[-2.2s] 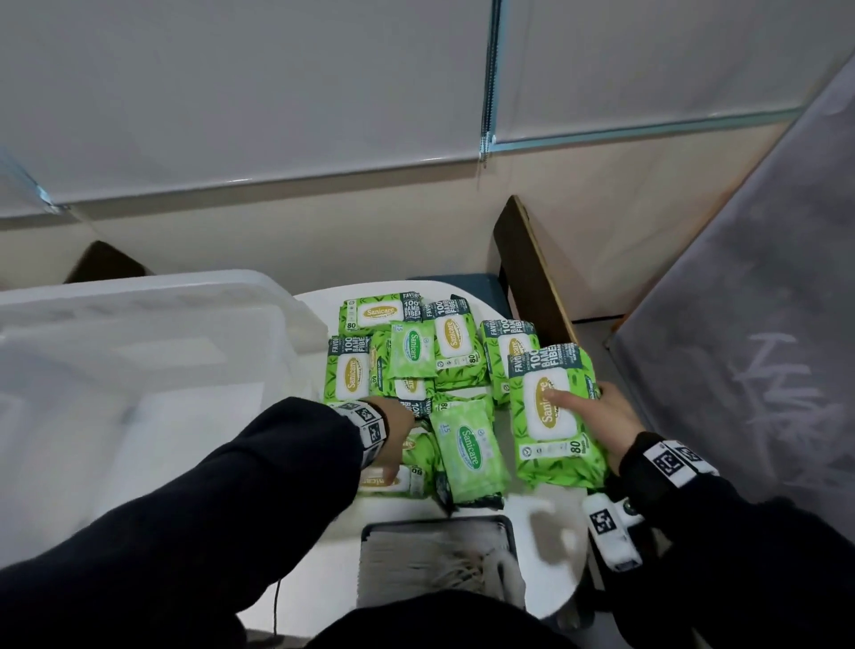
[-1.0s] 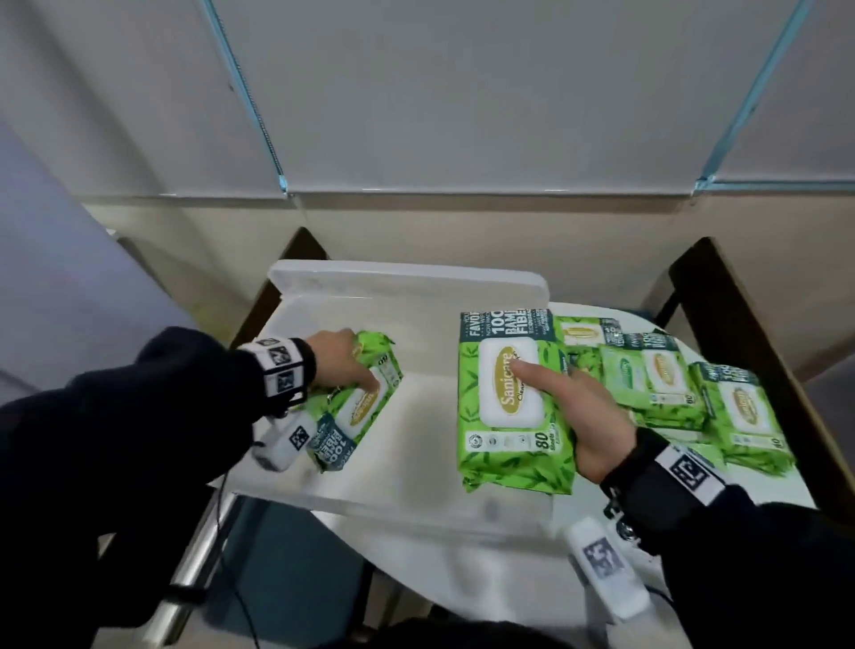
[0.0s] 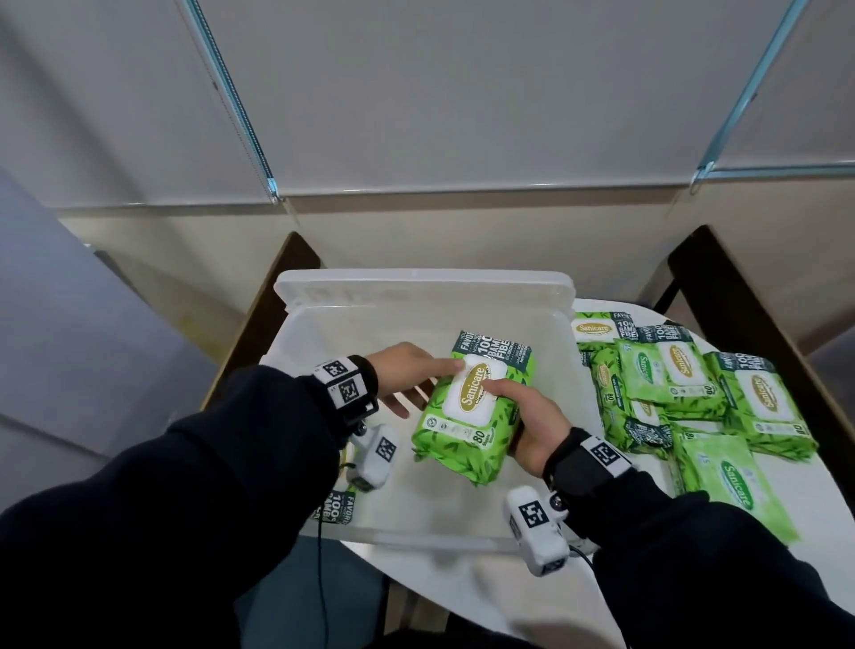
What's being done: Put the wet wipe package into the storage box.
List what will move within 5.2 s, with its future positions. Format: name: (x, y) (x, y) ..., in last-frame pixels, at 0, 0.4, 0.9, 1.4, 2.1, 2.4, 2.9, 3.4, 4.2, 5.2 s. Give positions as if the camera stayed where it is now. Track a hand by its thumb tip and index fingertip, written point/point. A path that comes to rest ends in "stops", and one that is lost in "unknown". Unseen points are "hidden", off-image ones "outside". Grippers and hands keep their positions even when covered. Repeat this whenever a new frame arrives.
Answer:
large green wet wipe pack: (473, 404) (459, 362) (436, 415) (364, 467) (353, 480) stops
large green wet wipe pack: (761, 403) (761, 403) (761, 403) (761, 403) (761, 403) (761, 403) (761, 403) (759, 399) (776, 341) (805, 377)
large green wet wipe pack: (683, 371) (683, 371) (683, 371) (683, 371) (683, 371) (683, 371) (683, 371) (683, 371) hidden (635, 422)
left hand: (466, 366)/(444, 390) (469, 369)/(464, 347) (437, 424)/(438, 360) (390, 470)/(357, 429) (408, 435)/(368, 408) (575, 341)/(568, 344) (668, 359)/(629, 338) (628, 421)/(611, 384) (824, 328)/(744, 343) (650, 392)/(646, 378)
right hand: (479, 387)/(474, 382) (459, 392)/(470, 352) (460, 410)/(462, 359) (496, 395)/(493, 397) (502, 378)/(494, 383) (631, 347)/(617, 351) (832, 404)/(818, 404) (758, 396)/(785, 413) (814, 324)/(774, 341) (801, 367)/(792, 360)

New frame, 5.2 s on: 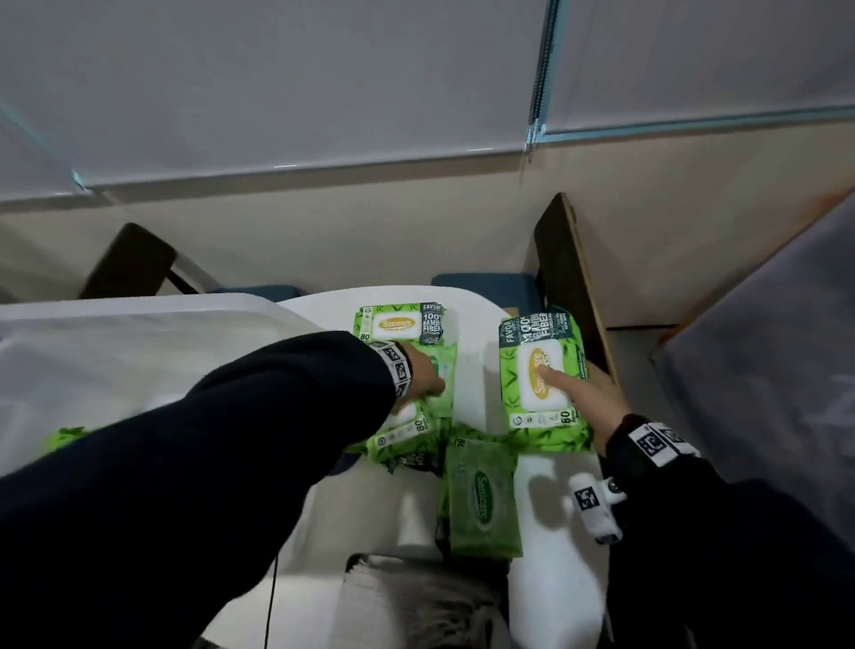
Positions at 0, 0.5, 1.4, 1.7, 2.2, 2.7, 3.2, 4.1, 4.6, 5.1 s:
large green wet wipe pack: (544, 381) (553, 427) (144, 467) (106, 462) (176, 520) (179, 509) stops
large green wet wipe pack: (405, 428) (402, 439) (125, 500) (122, 513) (113, 512) stops
large green wet wipe pack: (357, 375) (357, 375) (357, 375) (357, 375) (357, 375) (357, 375) (357, 375) (357, 375) (367, 416) (377, 404)
large green wet wipe pack: (477, 471) (477, 471) (477, 471) (477, 471) (477, 471) (477, 471) (477, 471) (477, 471) (477, 471) (501, 472)
flat light green wipe pack: (482, 498) (482, 498) (482, 498) (482, 498) (482, 498) (482, 498) (482, 498) (482, 498) (527, 510) (493, 522)
left hand: (405, 400)/(418, 381) (382, 429)/(413, 390) (132, 494)/(134, 418) (98, 487)/(92, 468) (69, 455)/(95, 424) (52, 491)/(37, 487) (103, 457)/(133, 436) (388, 434)/(371, 390) (373, 430)/(338, 410) (391, 424)/(348, 402)
right hand: (536, 372)/(545, 360) (553, 411)/(542, 409) (101, 507)/(129, 438) (79, 502)/(79, 440) (170, 485)/(143, 490) (152, 507)/(123, 503) (81, 433)/(100, 427) (455, 480)/(471, 403) (526, 466)/(525, 431) (497, 484)/(528, 477)

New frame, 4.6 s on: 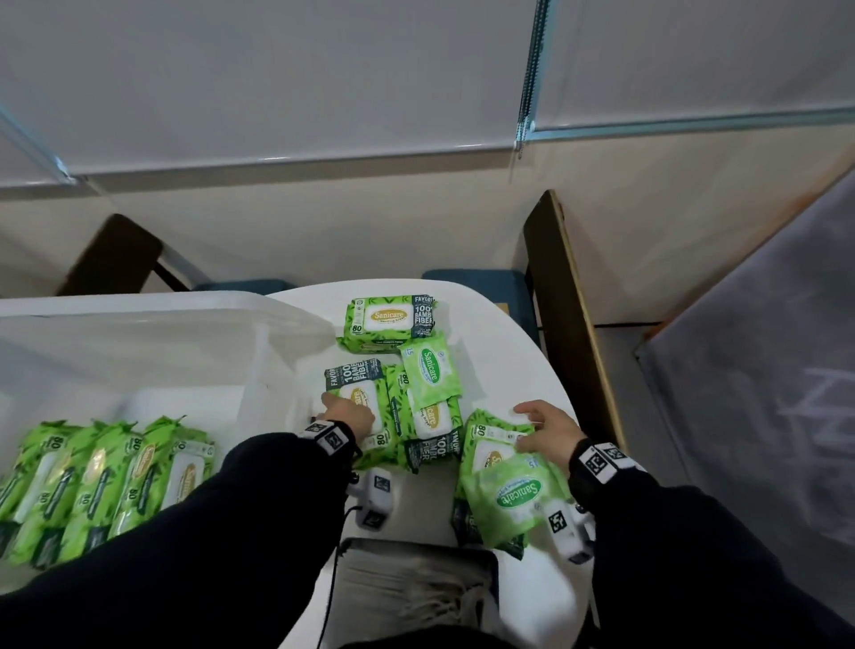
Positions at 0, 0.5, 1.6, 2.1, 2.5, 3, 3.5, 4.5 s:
large green wet wipe pack: (359, 405) (369, 393) (189, 365) (139, 402) (170, 458) (149, 476) (117, 515) (117, 515)
large green wet wipe pack: (489, 462) (492, 461) (453, 443) (191, 444) (90, 466) (105, 454) (55, 433) (167, 501)
flat light green wipe pack: (517, 495) (466, 504) stops
left hand: (365, 419)/(330, 400) (384, 413)/(340, 391) (197, 359)/(136, 307) (141, 396)/(130, 325) (213, 458)/(199, 404) (196, 504)/(196, 442) (146, 344)/(186, 332) (249, 464)/(237, 404)
right hand: (516, 453)/(514, 419) (488, 470)/(518, 464) (494, 395)/(466, 388) (305, 377)/(290, 373) (270, 396)/(242, 392) (257, 383)/(248, 375) (196, 363)/(206, 351) (223, 434)/(245, 431)

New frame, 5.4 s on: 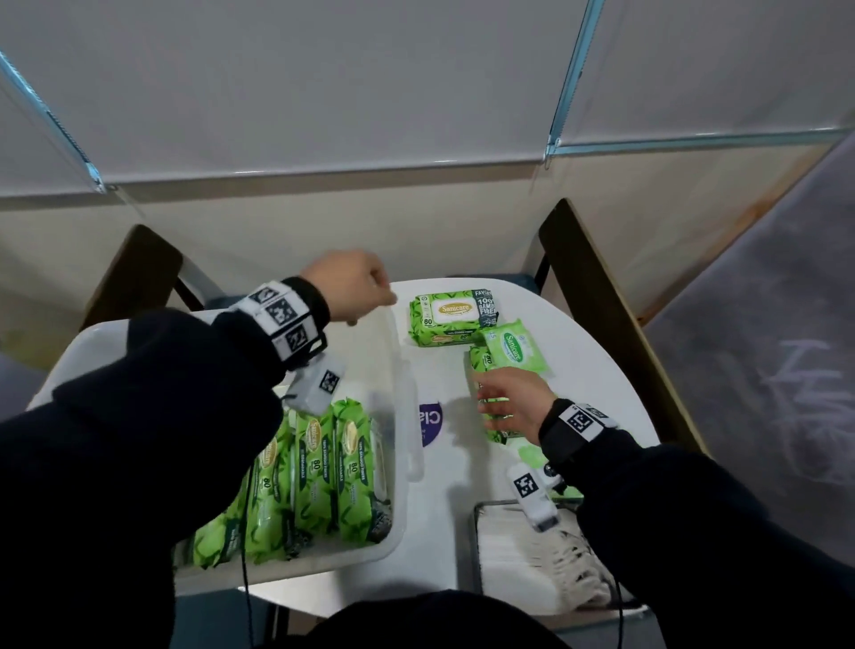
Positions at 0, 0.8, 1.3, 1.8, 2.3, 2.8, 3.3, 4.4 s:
large green wet wipe pack: (453, 314) (460, 310) (470, 328) (512, 266) (306, 308) (353, 430) (365, 486) (357, 480)
left hand: (394, 297)/(380, 299) (454, 347)/(458, 296) (486, 339)/(441, 319) (493, 304)/(490, 232) (290, 301)/(245, 262) (370, 401)/(360, 376) (399, 473)/(387, 435) (328, 452)/(327, 410)
right hand: (474, 381)/(478, 384) (522, 422)/(504, 396) (525, 401)/(515, 388) (551, 249)/(521, 253) (354, 351)/(366, 342) (383, 418)/(394, 400) (384, 416)/(396, 402) (380, 424)/(372, 409)

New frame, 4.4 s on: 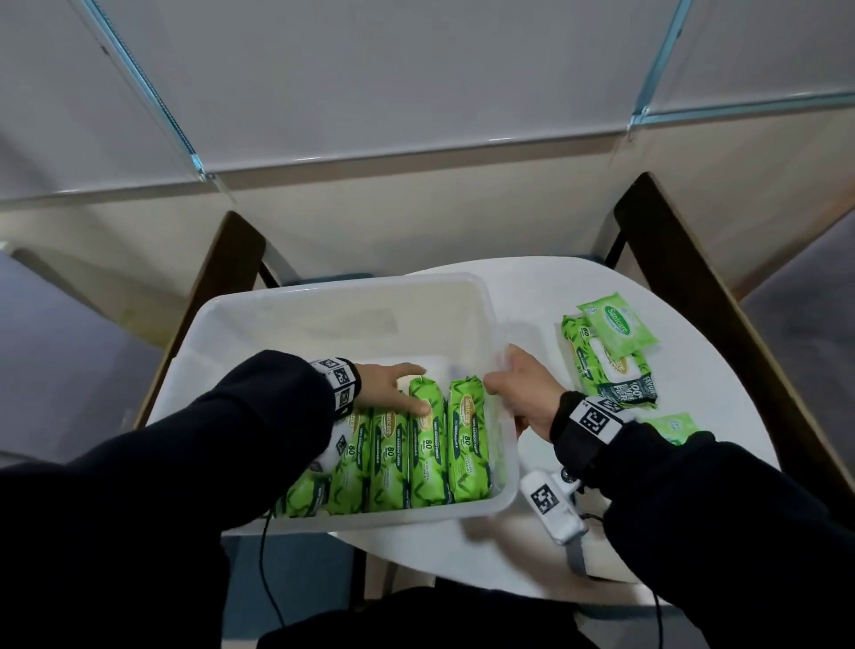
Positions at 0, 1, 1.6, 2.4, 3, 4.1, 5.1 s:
large green wet wipe pack: (609, 361) (609, 361) (609, 361) (609, 361) (609, 361) (624, 361) (399, 277)
small light green wipe pack: (617, 324) (617, 324) (617, 324) (617, 324) (617, 324) (637, 339) (641, 340)
left hand: (430, 415)/(420, 379) (377, 384)/(353, 379) (313, 405)/(301, 417) (367, 338)/(358, 327) (671, 321)/(647, 316) (638, 374)/(584, 348) (359, 265)/(356, 260)
right hand: (487, 387)/(478, 373) (497, 390)/(481, 376) (499, 382)/(490, 366) (589, 348)/(601, 355) (681, 397)/(685, 389) (641, 345)/(657, 364) (462, 293)/(435, 278)

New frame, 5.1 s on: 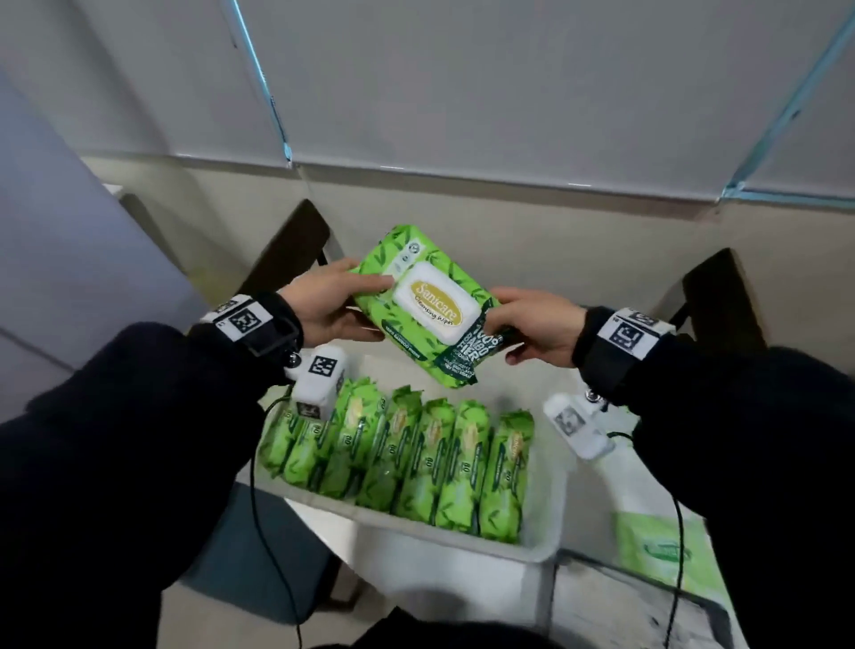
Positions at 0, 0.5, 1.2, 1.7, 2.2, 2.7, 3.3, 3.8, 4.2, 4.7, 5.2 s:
large green wet wipe pack: (427, 305) (375, 346) (374, 367) (377, 368) (383, 368) (390, 369) stops
small light green wipe pack: (672, 425) (676, 426) (676, 426) (676, 426) (676, 426) (676, 426) (676, 426) (649, 428) (644, 335) (440, 330) (414, 340)
flat light green wipe pack: (667, 551) (667, 551) (667, 551) (667, 551) (667, 551) (665, 554) (685, 458) (579, 311) (381, 342) (344, 336) (368, 356)
left hand: (393, 286)/(393, 279) (337, 338)/(325, 332) (337, 366)/(349, 344) (349, 366)/(365, 347) (712, 401)/(709, 396) (652, 555)/(641, 500) (675, 447)/(661, 445) (565, 329)/(556, 296) (387, 356)/(380, 357) (348, 345)/(347, 343) (355, 358)/(364, 364)
right hand: (486, 335)/(463, 314) (408, 347)/(418, 334) (385, 369)/(389, 370) (406, 342)/(403, 344) (711, 382)/(696, 386) (710, 544)/(711, 531) (701, 434)/(709, 447) (653, 440)/(658, 429) (656, 328)/(649, 319) (459, 335)/(456, 320) (428, 331)/(432, 328)

